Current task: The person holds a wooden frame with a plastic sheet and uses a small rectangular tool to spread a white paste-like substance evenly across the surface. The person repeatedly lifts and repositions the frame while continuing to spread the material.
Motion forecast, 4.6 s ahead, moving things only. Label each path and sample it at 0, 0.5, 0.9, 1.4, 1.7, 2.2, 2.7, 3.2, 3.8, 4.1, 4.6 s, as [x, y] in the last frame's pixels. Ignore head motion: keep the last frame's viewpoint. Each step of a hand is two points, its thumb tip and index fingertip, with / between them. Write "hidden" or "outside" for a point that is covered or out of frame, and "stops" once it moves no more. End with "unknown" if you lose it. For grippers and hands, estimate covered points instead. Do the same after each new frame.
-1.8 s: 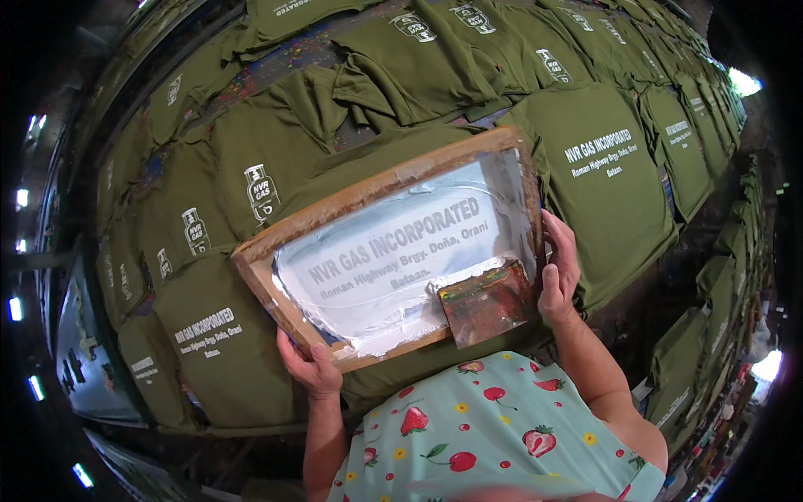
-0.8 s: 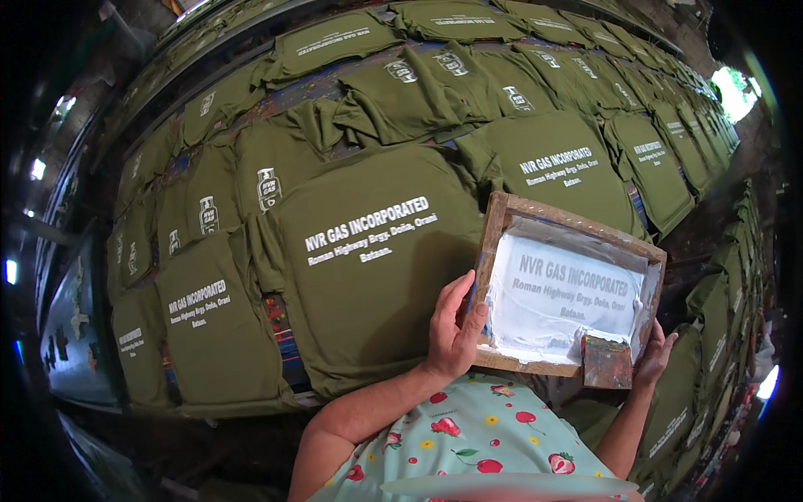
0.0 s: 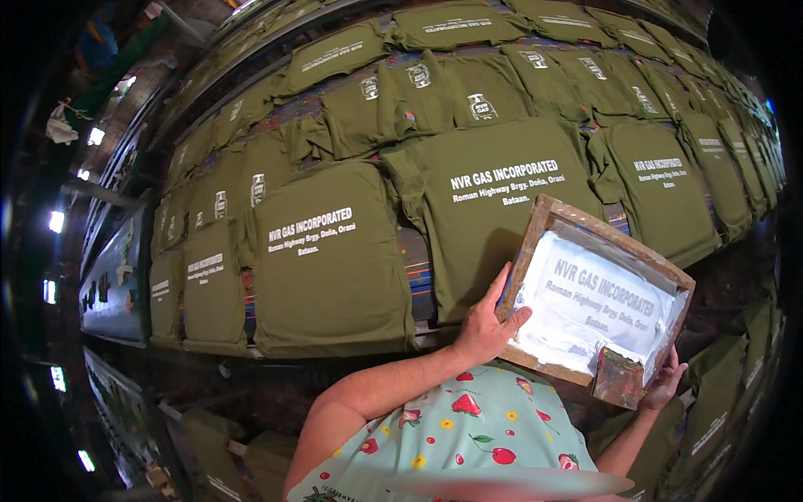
wooden screen printing frame: [597, 299] [486, 168] [248, 197] [274, 226] [370, 169] [323, 162] [501, 199] [509, 204] stops
small rectangular squeegee: [617, 378] [590, 229] [301, 174] [327, 209] [446, 165] [390, 161] [578, 241] stops
left hand: [527, 310]/[504, 266] [384, 252]/[366, 232] [224, 309]/[221, 305] [251, 346]/[245, 334] [315, 286]/[300, 279] [278, 293]/[261, 290] [425, 260]/[402, 241] [431, 254]/[410, 231] [432, 259]/[411, 236] stops
right hand: [686, 364]/[669, 339] [671, 270]/[679, 243] [432, 225]/[441, 189] [436, 215]/[434, 190] [477, 228]/[481, 186] [549, 191]/[566, 162] [632, 193]/[606, 187] [616, 213]/[607, 200] stops

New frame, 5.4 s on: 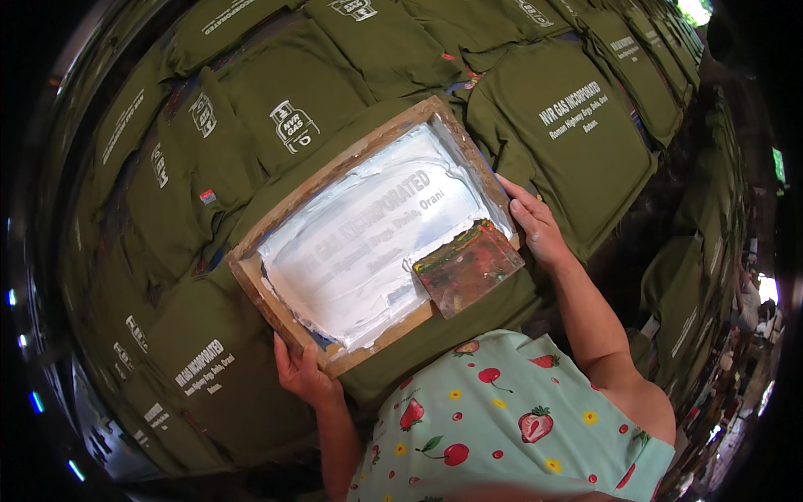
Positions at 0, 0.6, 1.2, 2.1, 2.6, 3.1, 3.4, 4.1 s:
small rectangular squeegee: [467, 269] [462, 268] [467, 265] [457, 258] [322, 267] [356, 307] [355, 251] [397, 202]
left hand: [311, 347]/[280, 327] [307, 347]/[276, 326] [310, 345]/[279, 327] [312, 330]/[284, 315] [317, 321]/[287, 308] [321, 324]/[293, 313] [317, 325]/[288, 313] [307, 335]/[279, 321]
right hand: [510, 200]/[494, 181] [505, 201]/[489, 180] [505, 201]/[493, 179] [485, 267]/[456, 256] [347, 241]/[325, 242] [379, 314]/[347, 310] [403, 223]/[374, 227] [439, 175]/[403, 178]

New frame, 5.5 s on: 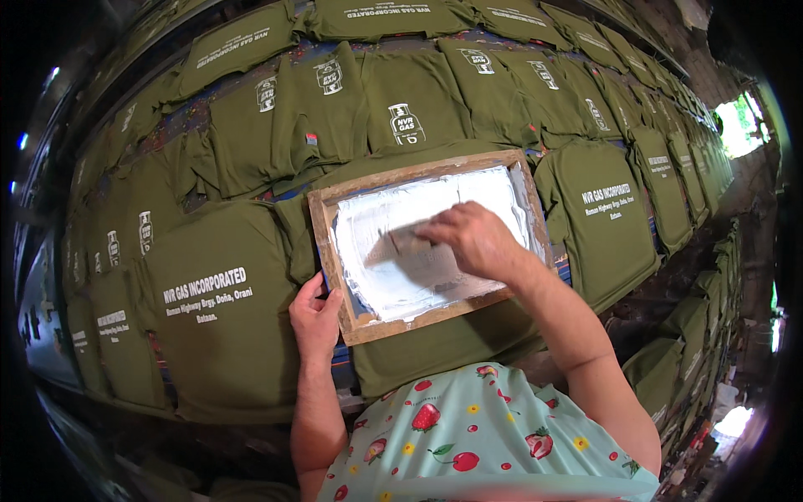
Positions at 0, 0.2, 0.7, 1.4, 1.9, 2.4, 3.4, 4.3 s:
wooden screen printing frame: [432, 241] [433, 241] [433, 242] [432, 244] [423, 244] [414, 238] [431, 246] [418, 248]
small rectangular squeegee: [420, 238] [426, 276] [399, 277] [371, 233] [475, 227] [497, 265] [413, 290] [493, 226]
left hand: [338, 289]/[326, 269] [342, 291]/[329, 268] [343, 288]/[330, 265] [342, 287]/[330, 266] [320, 297]/[305, 281] [315, 293]/[302, 278] [342, 292]/[328, 267] [312, 299]/[299, 284]
right hand: [452, 242]/[423, 231] [460, 274]/[429, 266] [420, 295]/[395, 276] [404, 219]/[373, 220] [488, 225]/[483, 229] [508, 280]/[500, 267] [450, 284]/[418, 282] [505, 224]/[497, 226]

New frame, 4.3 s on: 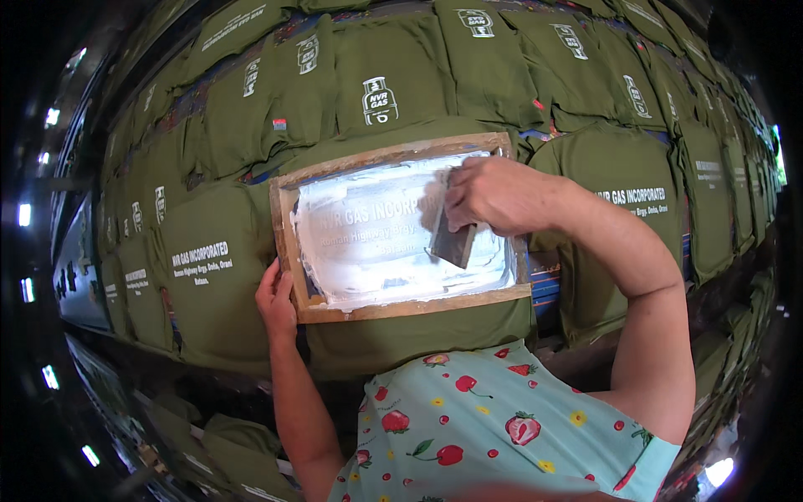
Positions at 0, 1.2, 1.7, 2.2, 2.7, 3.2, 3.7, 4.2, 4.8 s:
wooden screen printing frame: [401, 228] [396, 219] [395, 226] [564, 331] [617, 318] [672, 288] [647, 189] [358, 168] [445, 181]
small rectangular squeegee: [457, 223] [461, 295] [470, 306] [575, 417] [614, 399] [680, 354] [708, 237] [434, 121] [505, 160]
left hand: [286, 272]/[280, 256] [300, 276]/[285, 261] [301, 281]/[282, 263] [451, 329]/[446, 287] [548, 312]/[544, 279] [638, 306]/[622, 260] [577, 285]/[530, 253] [359, 344]/[322, 332] [449, 370]/[391, 367]
right hand: [471, 223]/[463, 223] [524, 263]/[535, 225] [557, 262]/[553, 231] [658, 397]/[652, 364] [666, 390]/[663, 364] [714, 339]/[706, 316] [714, 248]/[706, 232] [610, 235]/[627, 199] [665, 216]/[669, 184]

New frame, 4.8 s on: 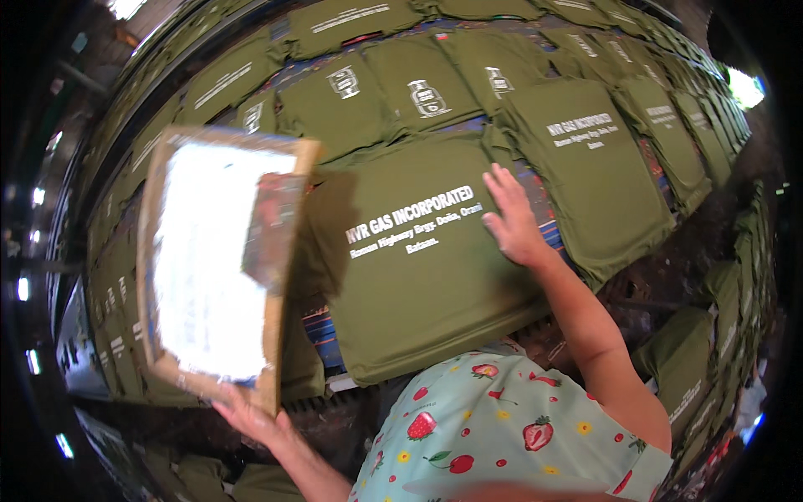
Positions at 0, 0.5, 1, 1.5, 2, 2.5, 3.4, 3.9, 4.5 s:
wooden screen printing frame: [220, 264] [415, 239] [421, 236] [420, 238] [417, 235] stops
small rectangular squeegee: [274, 231] [496, 281] [495, 273] [495, 273] [493, 271] [484, 273] [491, 272] [489, 271] [477, 259]
left hand: [222, 382]/[213, 382] [342, 305]/[317, 282] [345, 299]/[324, 278] [345, 302]/[324, 280] [343, 302]/[321, 280] stops
right hand: [481, 217]/[489, 176] [555, 224]/[537, 209] [548, 229]/[539, 215] [546, 230]/[539, 216] [540, 229]/[531, 213] [533, 231]/[524, 213] [539, 229]/[531, 213] [535, 231]/[528, 213] [504, 272]/[485, 261]

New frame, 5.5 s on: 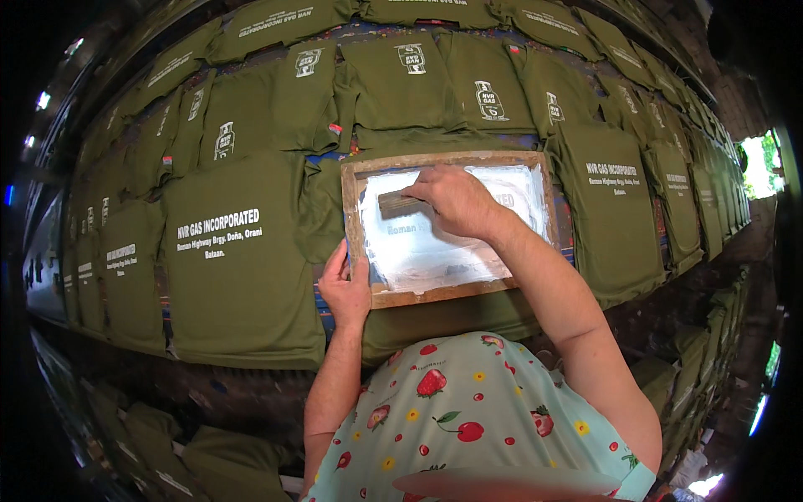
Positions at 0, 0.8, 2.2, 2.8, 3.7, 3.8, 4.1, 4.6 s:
wooden screen printing frame: [449, 227] [445, 225] [448, 224] [452, 228] [441, 222] [440, 222] [432, 217] [449, 220]
small rectangular squeegee: [408, 203] [458, 194] [431, 217] [427, 272] [507, 218] [513, 217] [512, 252] [417, 205]
left hand: [362, 259]/[345, 240] [355, 261]/[339, 241] [353, 262]/[338, 244] [362, 261]/[346, 243] [340, 255]/[325, 238] [338, 255]/[322, 239] [335, 252]/[320, 236] [355, 250]/[340, 234]
right hand: [435, 204]/[412, 195] [484, 200]/[459, 189] [457, 214]/[435, 208] [455, 285]/[428, 273] [518, 212]/[506, 218] [525, 216]/[511, 220] [527, 260]/[516, 256] [442, 202]/[423, 193]

